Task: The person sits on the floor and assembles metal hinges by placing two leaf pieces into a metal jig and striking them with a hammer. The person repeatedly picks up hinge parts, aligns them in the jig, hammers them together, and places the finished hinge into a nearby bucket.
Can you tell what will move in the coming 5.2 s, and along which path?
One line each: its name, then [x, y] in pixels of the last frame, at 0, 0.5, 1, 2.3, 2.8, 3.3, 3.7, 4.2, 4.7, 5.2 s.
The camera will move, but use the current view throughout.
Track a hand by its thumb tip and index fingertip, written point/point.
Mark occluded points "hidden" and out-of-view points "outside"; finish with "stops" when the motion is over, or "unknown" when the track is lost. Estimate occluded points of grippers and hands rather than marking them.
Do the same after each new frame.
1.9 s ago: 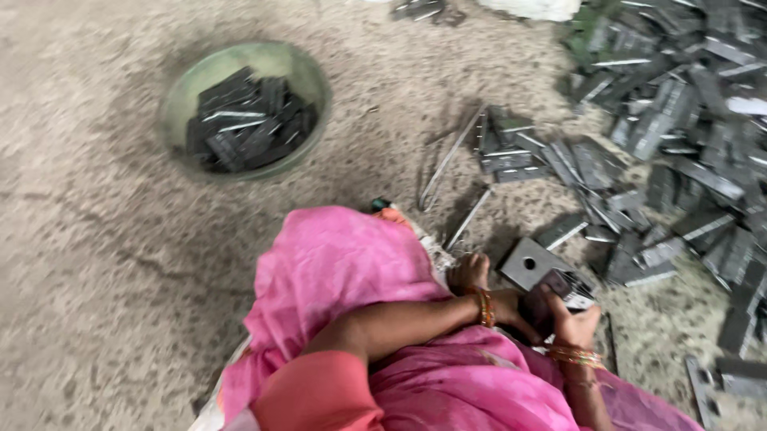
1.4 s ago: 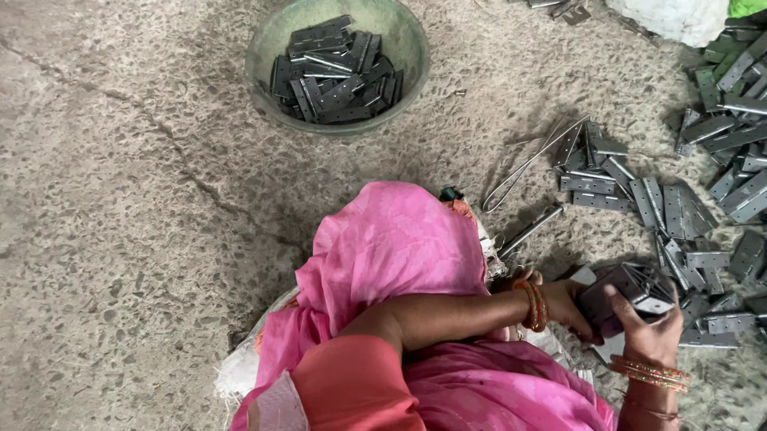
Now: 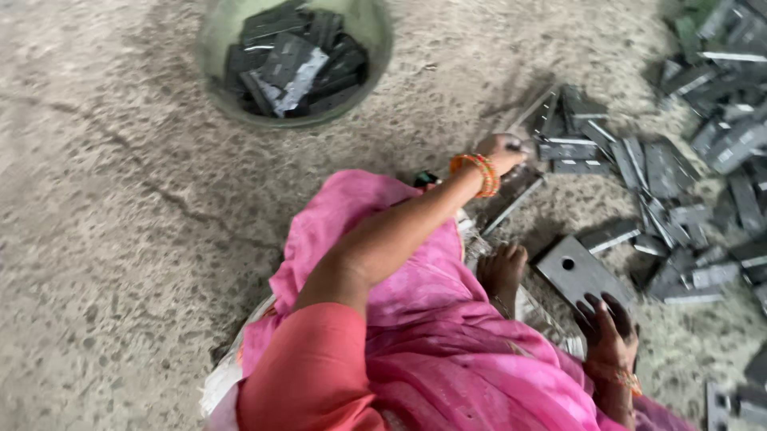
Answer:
dark steel hinge: [609, 235] [609, 235] [609, 235] [588, 263] [629, 284] [600, 284] [598, 284] [593, 298] [583, 298] [586, 292]
dark steel hinge: [581, 166] [581, 166] [581, 166] [581, 166] [581, 166] [581, 166] [581, 166] [581, 166] [594, 168] [568, 202]
left hand: [526, 153]/[526, 149] [512, 218]/[512, 213] [596, 242]/[593, 226] [570, 273]/[573, 260] [631, 298]/[616, 284] [591, 275]/[588, 278] [590, 277]/[589, 279] [571, 257]/[576, 243] [574, 186]/[585, 161] [573, 204]/[567, 207]
right hand: [602, 307]/[602, 294] [669, 318]/[665, 308] [635, 298]/[635, 292] [611, 292]/[608, 291] [619, 285]/[621, 288] [617, 292]/[618, 287] [609, 292]/[607, 283] [610, 301]/[613, 297] [596, 299]/[603, 298] [597, 295]/[605, 293]

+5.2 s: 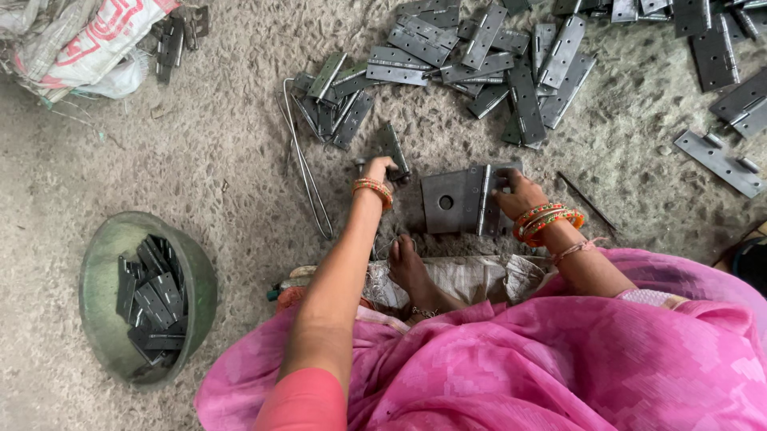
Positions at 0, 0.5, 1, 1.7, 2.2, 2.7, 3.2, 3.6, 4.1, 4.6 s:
dark steel hinge: [397, 152] [385, 151] [449, 181] [475, 191] [466, 187] [488, 176] [480, 185] [474, 193] stops
dark steel hinge: [526, 105] [526, 105] [526, 105] [526, 105] [526, 105] [526, 105] [525, 89] [501, 122] [432, 189] [422, 155]
left hand: [395, 156]/[397, 160] [406, 175]/[389, 160] [445, 209]/[438, 195] [462, 196]/[467, 189] [469, 206]/[458, 200] [499, 172]/[490, 153] [546, 124]/[507, 86] [496, 119]/[503, 123] [432, 200]/[417, 187] [428, 197]/[419, 187]
right hand: [494, 191]/[504, 175] [493, 184]/[494, 168] [488, 180]/[495, 170] [489, 182]/[491, 166] [495, 186]/[502, 165] [526, 155]/[540, 138] [586, 128]/[598, 114] [567, 129]/[575, 118] [520, 146]/[526, 136] [491, 166]/[492, 156]

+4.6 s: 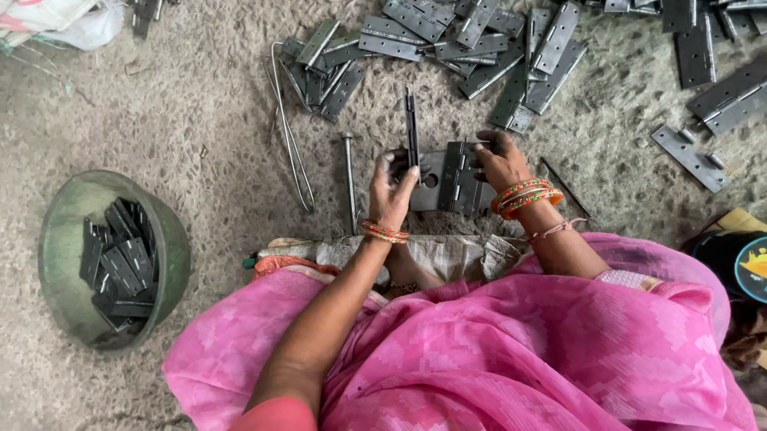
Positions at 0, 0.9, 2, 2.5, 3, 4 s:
dark steel hinge: [411, 129] [442, 204] [452, 218] [439, 235] [456, 214] [562, 159]
left hand: [414, 172]/[406, 161] [434, 238]/[424, 212] [431, 245]/[433, 228] [415, 252]/[411, 235] [422, 235]/[424, 222] [453, 202]/[466, 176]
right hand: [478, 145]/[479, 136] [434, 238]/[424, 205] [451, 239]/[439, 220] [435, 264]/[417, 222] [450, 232]/[445, 204] [547, 163]/[556, 159]

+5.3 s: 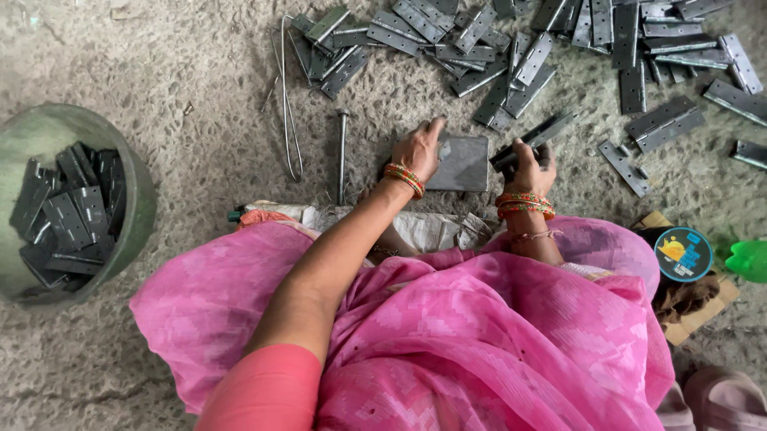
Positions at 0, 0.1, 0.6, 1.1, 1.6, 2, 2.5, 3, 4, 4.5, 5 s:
dark steel hinge: [439, 151] [434, 157] [293, 143] [36, 242] hidden hidden hidden hidden hidden hidden hidden
dark steel hinge: [533, 139] [531, 142] [525, 136] [521, 139] [511, 144] [517, 151] [495, 153] [497, 150] [494, 148] [478, 156] [479, 152]
long steel bolt: [342, 156] [342, 156] [342, 156] [342, 156] [343, 143] [343, 144] [334, 142] [395, 79] [546, 35] [461, 133] [418, 139]
left hand: [431, 145]/[440, 121] [427, 142]/[424, 122] [277, 137]/[268, 135] [218, 142]/[222, 141] [344, 175]/[336, 169] [348, 185]/[333, 164] [332, 162]/[322, 162] [383, 116]/[380, 114] [512, 76]/[521, 43] [437, 149]/[439, 139] [402, 167]/[402, 158]
right hand: [523, 141]/[530, 140] [524, 141]/[531, 142] [513, 135]/[521, 132] [509, 142]/[520, 139] [497, 149]/[507, 143] [496, 164]/[518, 158] [485, 168]/[508, 154] [488, 166]/[499, 156] [488, 166]/[497, 157] [485, 175]/[490, 163] [464, 173]/[492, 169]

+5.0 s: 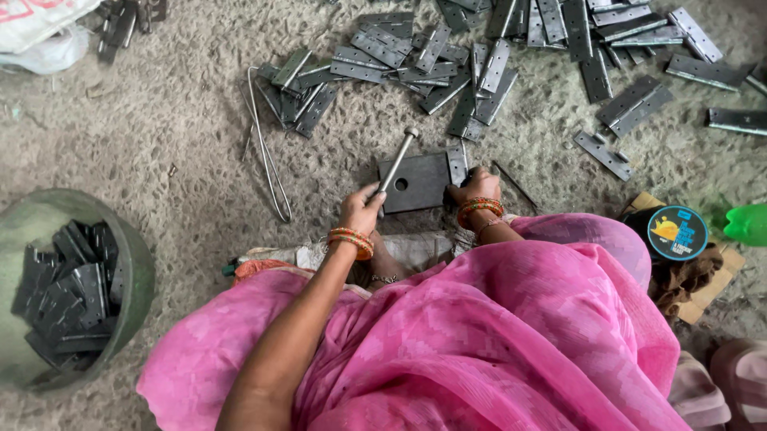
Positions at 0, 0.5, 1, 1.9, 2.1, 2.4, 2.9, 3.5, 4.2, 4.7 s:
dark steel hinge: [458, 165] [473, 155] [431, 182] [433, 179] [440, 180] [449, 175] [453, 176] [446, 179] [439, 177] [447, 168]
long steel bolt: [395, 163] [366, 188] [369, 187] [387, 171] [406, 175] [402, 199] [410, 197] [389, 196] [385, 194] [418, 150]
left hand: [384, 194]/[383, 184] [362, 215]/[363, 208] [366, 212]/[360, 202] [372, 212]/[367, 194] [382, 218]/[380, 201] [384, 222]/[384, 211] [391, 219]/[392, 204] [380, 219]/[377, 214] [374, 219]/[373, 211] [390, 207]/[381, 180]
right hand: [447, 188]/[473, 179] [472, 165]/[480, 161] [443, 195]/[442, 189] [443, 200]/[463, 180] [444, 201]/[468, 181] [445, 199]/[475, 187] [450, 199]/[479, 192] [450, 195]/[470, 185] [429, 178]/[435, 166] [438, 172]/[440, 160]

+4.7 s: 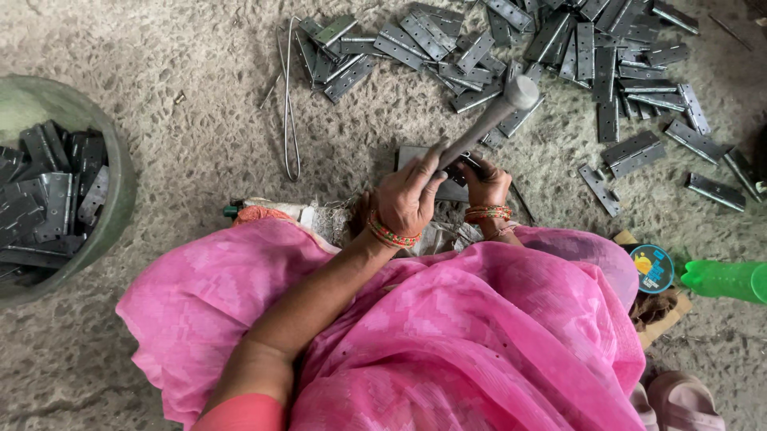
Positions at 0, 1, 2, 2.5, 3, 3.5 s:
dark steel hinge: [467, 165] [459, 167] [440, 186] [348, 136] [8, 199] [8, 199]
long steel bolt: [479, 128] [438, 157] [331, 147] stops
left hand: [437, 176]/[438, 148] [416, 186]/[413, 173] [435, 189]/[420, 178] [326, 149]/[324, 144] [238, 143]/[227, 134] [381, 157]/[383, 154]
right hand: [462, 166]/[466, 155] [464, 166]/[469, 157] [457, 167]/[452, 156] [453, 174]/[449, 170] [454, 175]/[452, 169] [498, 144]/[493, 135]

